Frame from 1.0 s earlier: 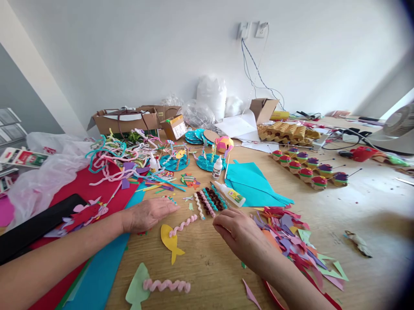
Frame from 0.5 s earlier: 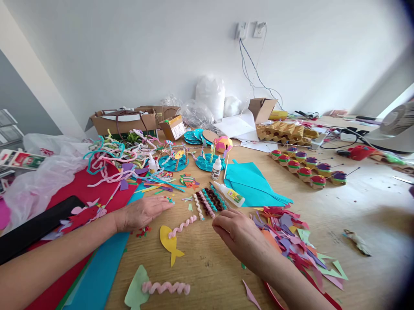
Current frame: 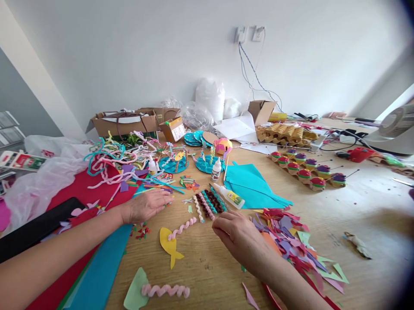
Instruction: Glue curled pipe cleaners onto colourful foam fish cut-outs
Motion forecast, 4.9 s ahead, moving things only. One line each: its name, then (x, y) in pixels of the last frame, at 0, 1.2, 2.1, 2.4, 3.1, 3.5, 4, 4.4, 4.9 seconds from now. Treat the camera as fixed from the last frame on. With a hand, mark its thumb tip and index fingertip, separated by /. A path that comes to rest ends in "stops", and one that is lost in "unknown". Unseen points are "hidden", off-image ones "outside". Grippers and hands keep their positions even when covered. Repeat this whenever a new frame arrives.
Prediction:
yellow foam fish with pink curled pipe cleaner: (171, 240) (171, 241) (165, 222) (165, 214) stops
light green foam fish with pink curled pipe cleaner: (144, 290) (144, 290) (144, 290) (144, 290) (144, 290) (146, 291) (177, 239) (179, 228) (179, 226)
left hand: (165, 206)/(175, 202) (145, 246)/(152, 252) (131, 241)/(148, 238) (126, 240)/(144, 237) (129, 239)/(147, 234) (131, 246)/(149, 242) (134, 245)/(152, 244) (127, 249)/(147, 251) outside
right hand: (216, 226)/(216, 238) (187, 227)/(188, 229) (180, 215)/(183, 217) (177, 209)/(182, 213) (164, 291)/(169, 282) (176, 286)/(177, 288) (199, 241)/(202, 246) (200, 228)/(202, 233) (201, 239)/(198, 237)

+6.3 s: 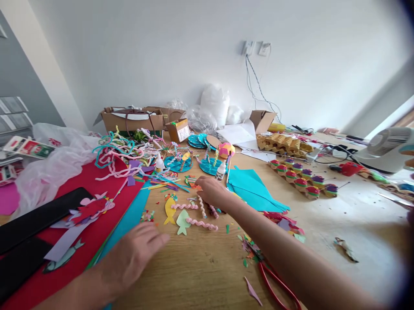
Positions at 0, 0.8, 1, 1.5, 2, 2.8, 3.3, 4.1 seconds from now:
orange foam fish with green stripes: hidden hidden hidden hidden (192, 180) (171, 228) (168, 237) (158, 269)
left hand: (157, 240)/(169, 244) (173, 282)/(183, 280) (170, 283)/(182, 280) (171, 289)/(182, 280) (170, 284)/(182, 279) (174, 226)/(171, 225) (157, 232)/(163, 239) (146, 265)/(166, 245)
right hand: (200, 191)/(196, 189) (191, 186)/(192, 181) unknown

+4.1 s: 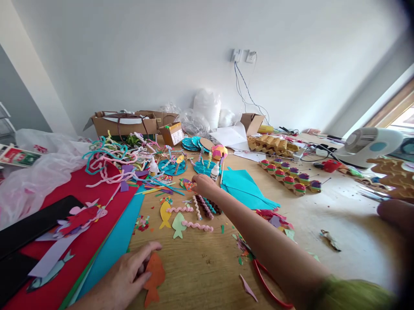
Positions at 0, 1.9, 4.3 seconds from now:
left hand: (141, 272)/(161, 249) (142, 272)/(161, 264) unknown

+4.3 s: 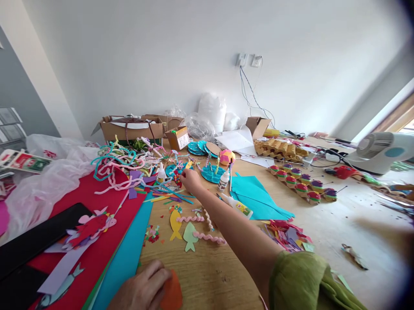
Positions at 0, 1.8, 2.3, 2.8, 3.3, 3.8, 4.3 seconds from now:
red foam fish with coloured dots: (178, 177) (193, 305) (193, 297) (191, 296) (191, 297) (196, 298) (199, 277)
right hand: (179, 176)/(180, 177) (195, 293)/(204, 292) (197, 286)/(206, 291) (198, 288)/(206, 295) (199, 295)/(207, 296) (214, 296)/(211, 297) (215, 265)/(197, 264)

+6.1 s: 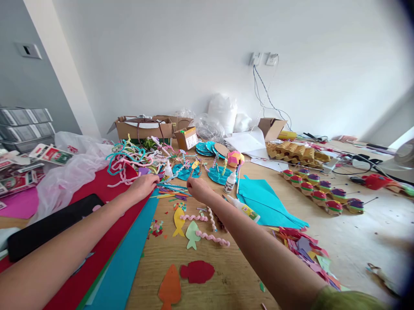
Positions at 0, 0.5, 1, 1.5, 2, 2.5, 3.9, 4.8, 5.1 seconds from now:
orange foam fish with green stripes: (170, 288) (170, 288) (170, 288) (170, 288) (170, 288) (170, 288) (174, 304) (168, 288) (183, 267)
red foam fish with coloured dots: (197, 272) (197, 272) (197, 272) (196, 272) (201, 267) (199, 261) (205, 288) (206, 292) (206, 294)
left hand: (156, 183)/(158, 185) (163, 208)/(167, 210) (174, 283)/(180, 286) (175, 270)/(188, 273) (183, 261)/(190, 272) (192, 256)/(192, 260) (162, 300)/(179, 296) (156, 283)/(177, 270) (175, 265)/(179, 251)
right hand: (191, 188)/(188, 188) (193, 207)/(187, 203) outside (209, 278)/(206, 269) (204, 285)/(203, 267) (205, 263)/(202, 262) (216, 284)/(205, 295) (182, 281)/(176, 284) (185, 263)/(185, 267)

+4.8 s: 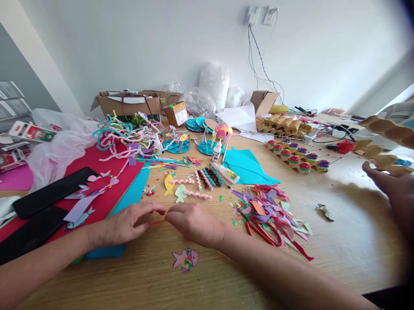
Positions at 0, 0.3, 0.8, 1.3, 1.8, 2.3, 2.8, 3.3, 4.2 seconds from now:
orange foam fish with green stripes: (157, 222) (166, 204) (167, 206) (162, 221) (163, 232) (164, 233) (165, 239) stops
red foam fish with coloured dots: (189, 225) (189, 226) (189, 226) (189, 226) (189, 226) (189, 226) (189, 226) (191, 228) (175, 184)
white glue bottle with yellow label: (228, 174) (228, 174) (228, 174) (228, 174) (224, 171) (233, 168) (231, 190) (229, 189) (226, 187)
left hand: (150, 223)/(166, 215) (162, 207)/(167, 201) (168, 204)/(170, 203) (157, 225)/(159, 233) (155, 232)/(161, 243) (153, 231)/(161, 241) (167, 228)/(183, 232) (181, 226)/(191, 232) (176, 182)/(172, 181)
right hand: (170, 221)/(166, 224) (172, 207)/(172, 210) (172, 205)/(175, 201) (168, 227)/(167, 230) (226, 175)/(230, 172) (232, 173)/(235, 168) (231, 197)/(229, 187) (228, 193)/(226, 185) (226, 190)/(223, 185)

